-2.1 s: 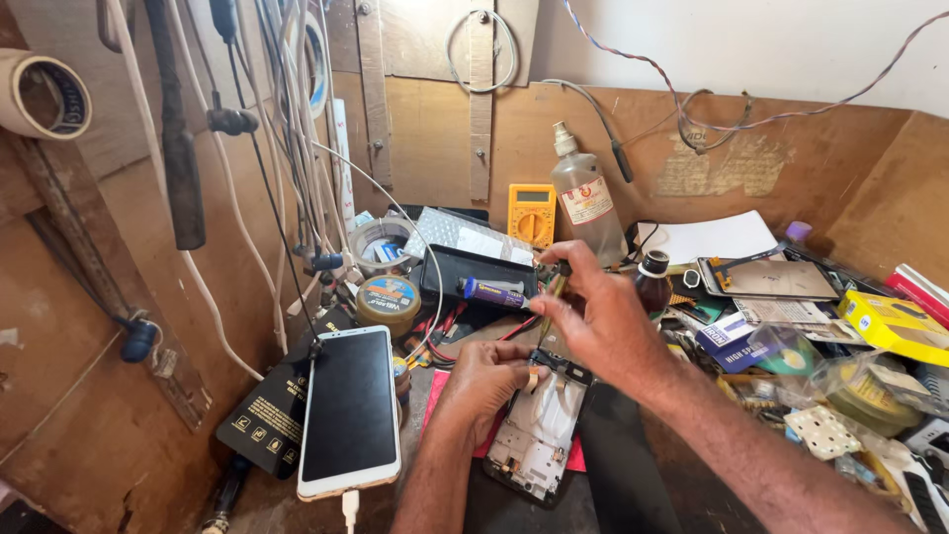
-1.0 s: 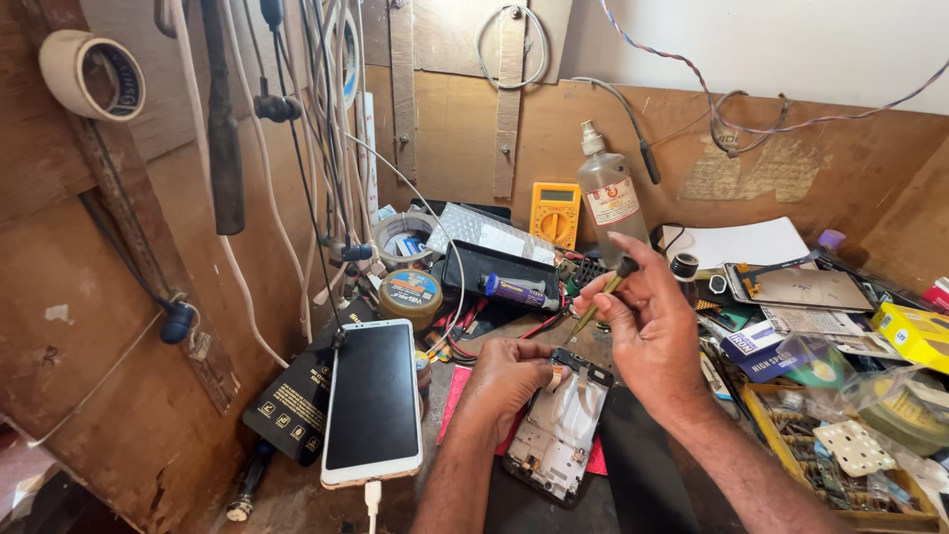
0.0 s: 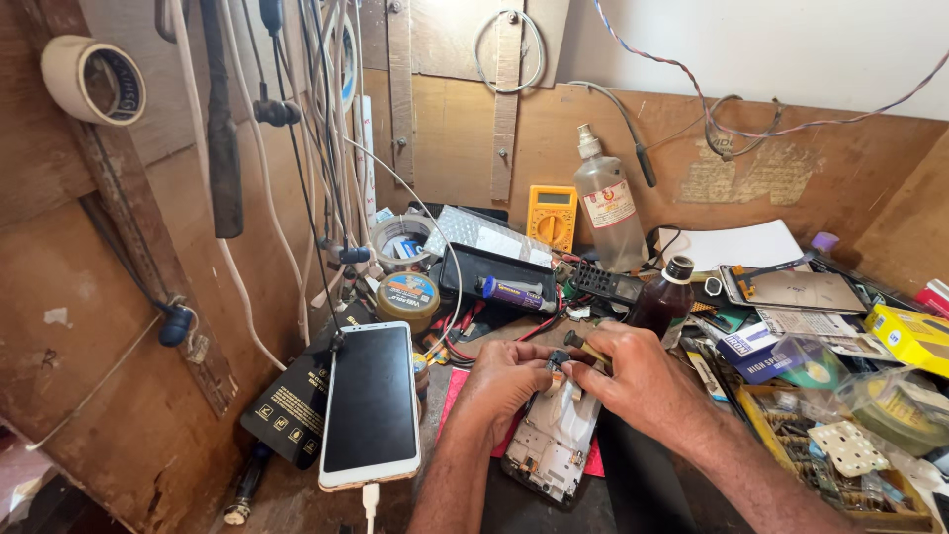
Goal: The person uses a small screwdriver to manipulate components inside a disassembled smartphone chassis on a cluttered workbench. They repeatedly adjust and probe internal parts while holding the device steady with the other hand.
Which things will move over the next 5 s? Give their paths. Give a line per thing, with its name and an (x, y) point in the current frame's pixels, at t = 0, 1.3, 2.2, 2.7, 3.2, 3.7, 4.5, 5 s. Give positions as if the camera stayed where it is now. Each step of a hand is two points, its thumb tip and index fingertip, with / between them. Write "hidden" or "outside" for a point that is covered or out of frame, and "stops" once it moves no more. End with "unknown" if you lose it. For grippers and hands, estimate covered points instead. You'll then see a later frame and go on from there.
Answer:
small yellow-green screwdriver: (596, 355) (622, 357) (630, 340) (647, 345) (648, 324) (590, 296) (585, 303) (580, 310)
left hand: (555, 381)/(565, 360) (566, 372)/(569, 365) (552, 347)/(557, 339) (552, 353)/(558, 343) (548, 357)/(557, 347) (552, 356)/(560, 347) stops
right hand: (570, 370)/(588, 362) (573, 378)/(589, 369) (582, 354)/(592, 368) (591, 358)/(599, 368) (622, 291)/(603, 312) (594, 285)/(600, 273) (584, 307)/(600, 262) (580, 311)/(594, 265)

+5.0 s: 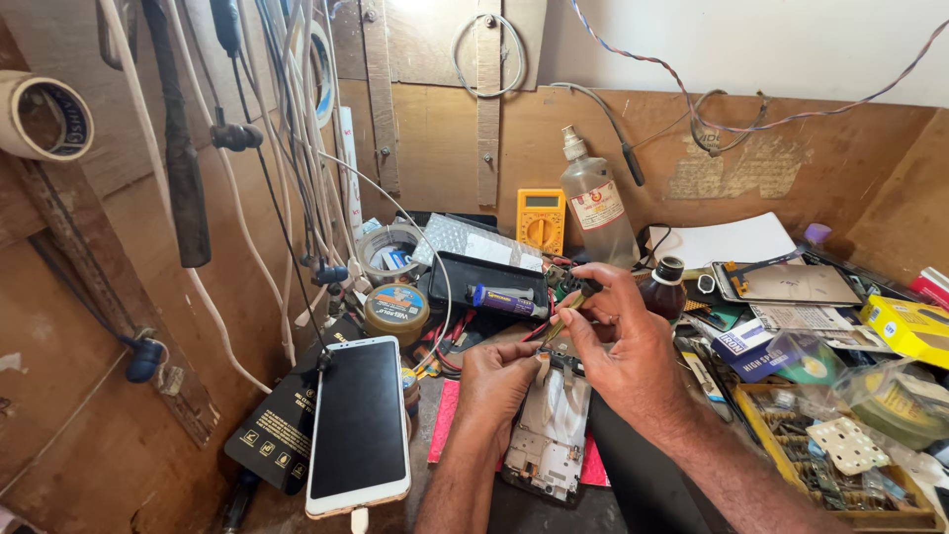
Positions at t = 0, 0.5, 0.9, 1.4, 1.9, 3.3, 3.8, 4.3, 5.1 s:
small yellow-green screwdriver: (566, 316) (558, 308) (553, 311) (554, 308) (549, 310) stops
right hand: (566, 317)/(578, 270) (546, 302)/(563, 274) (545, 309)/(558, 287) (537, 307)/(563, 289) (535, 321)/(557, 300) (555, 330)/(551, 305) (552, 334)/(546, 309) (545, 333)/(560, 316) (544, 336)/(543, 315)

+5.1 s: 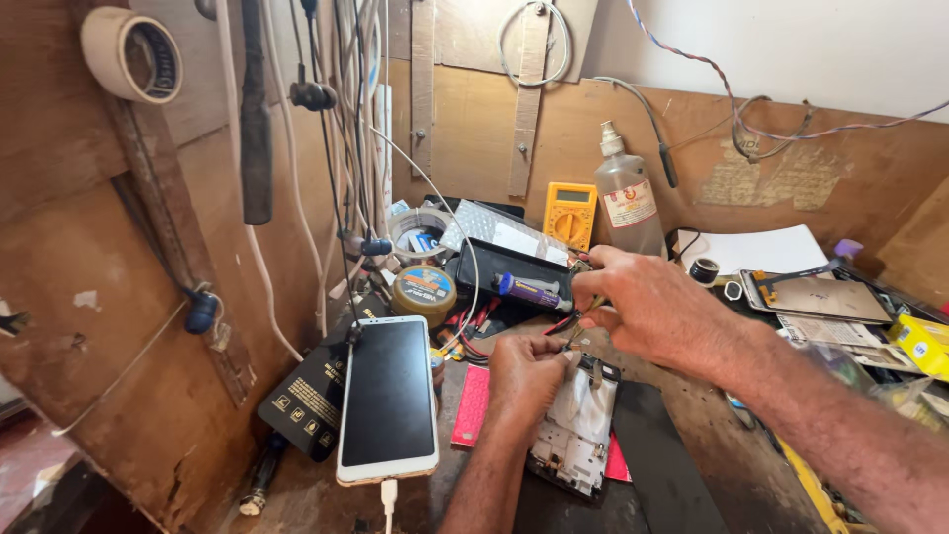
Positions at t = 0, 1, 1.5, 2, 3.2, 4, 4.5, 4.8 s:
small yellow-green screwdriver: (589, 310) (604, 315) (595, 312) (691, 300) (685, 381) (640, 354) (634, 358) (635, 360)
right hand: (585, 329)/(586, 308) (601, 332)/(603, 310) (606, 315)/(604, 307) (680, 302)/(688, 301) (665, 382)/(675, 373) (615, 360)/(610, 362) (609, 366)/(608, 367) (610, 370)/(613, 371)

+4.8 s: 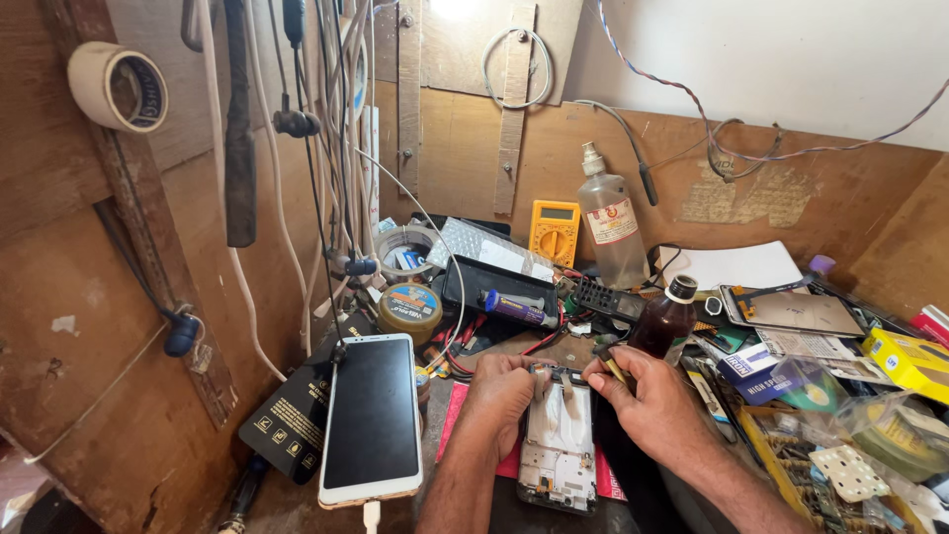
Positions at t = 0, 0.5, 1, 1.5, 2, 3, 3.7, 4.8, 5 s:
small yellow-green screwdriver: (618, 372) (627, 369) (614, 371) (654, 384) (669, 405) (690, 379) (611, 361) (672, 371) (709, 375)
left hand: (546, 378)/(557, 365) (551, 375)/(559, 366) (552, 376)/(562, 365) (554, 371)/(563, 361) (571, 388)/(556, 357) (560, 374)/(560, 348) (559, 376)/(549, 348) (570, 384)/(568, 366) (567, 383)/(568, 365)
right hand: (594, 382)/(597, 383) (598, 377)/(592, 374) (584, 379)/(600, 381) (631, 378)/(641, 372) (650, 403)/(659, 398) (654, 370)/(662, 369) (574, 368)/(585, 380) (638, 352)/(632, 361) (678, 364)/(675, 383)

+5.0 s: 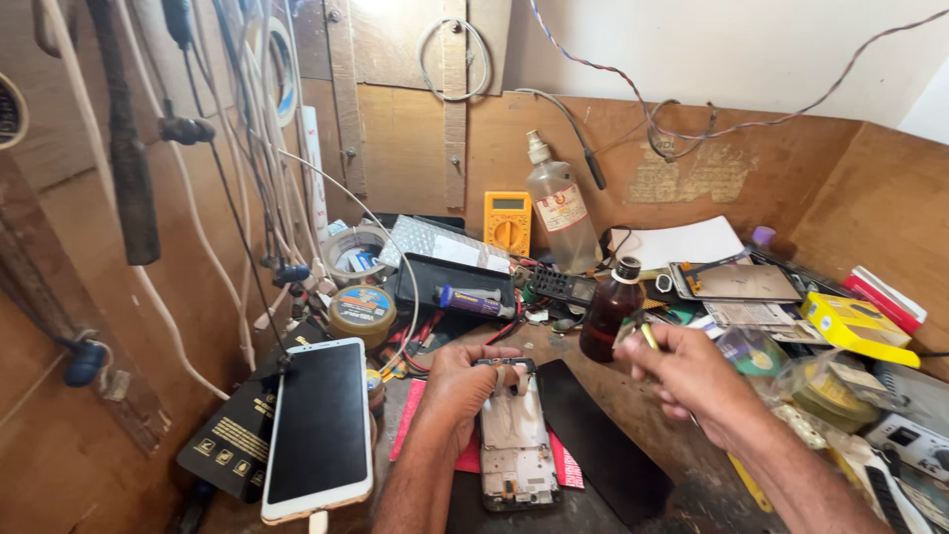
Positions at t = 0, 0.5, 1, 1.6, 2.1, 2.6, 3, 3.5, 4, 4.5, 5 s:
small yellow-green screwdriver: (657, 352) (632, 377) (617, 364) (558, 353) (555, 354) (567, 350) (563, 351) (573, 335) (596, 328) (581, 340) (573, 348)
right hand: (627, 344)/(627, 362) (606, 394)/(608, 383) (597, 367)/(599, 361) (534, 363)/(529, 366) (532, 367)/(534, 363) (539, 359)/(533, 357) (533, 363)/(534, 365) (549, 336)/(551, 352) (582, 332)/(584, 309) (567, 349)/(609, 286) (558, 356)/(589, 297)

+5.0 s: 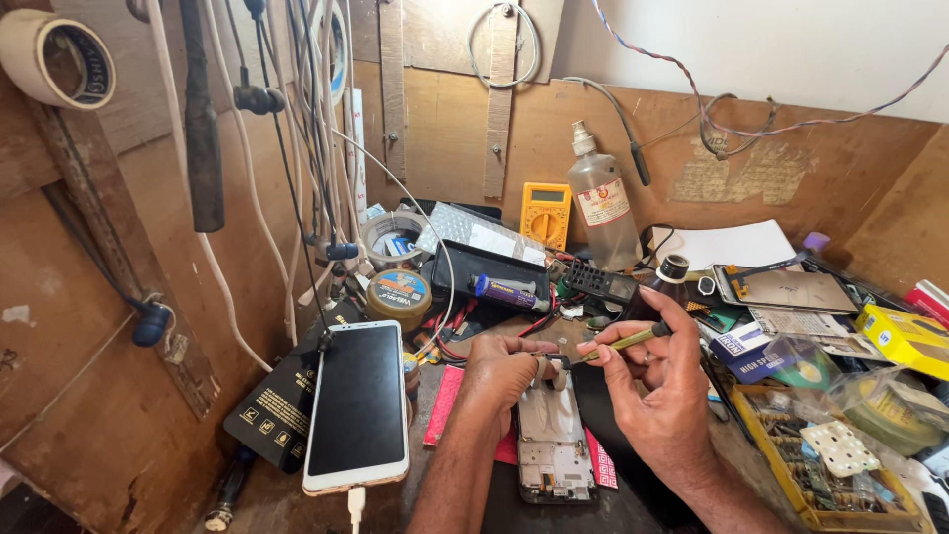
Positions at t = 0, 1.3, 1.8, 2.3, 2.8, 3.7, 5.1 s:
small yellow-green screwdriver: (620, 344) (610, 342) (606, 330) (602, 326) (601, 327) (603, 327) (595, 327)
right hand: (603, 351)/(641, 294) (596, 350)/(614, 301) (589, 336)/(611, 305) (582, 334)/(594, 297) (582, 335)/(607, 300) (579, 337)/(596, 298) (579, 338)/(589, 295)

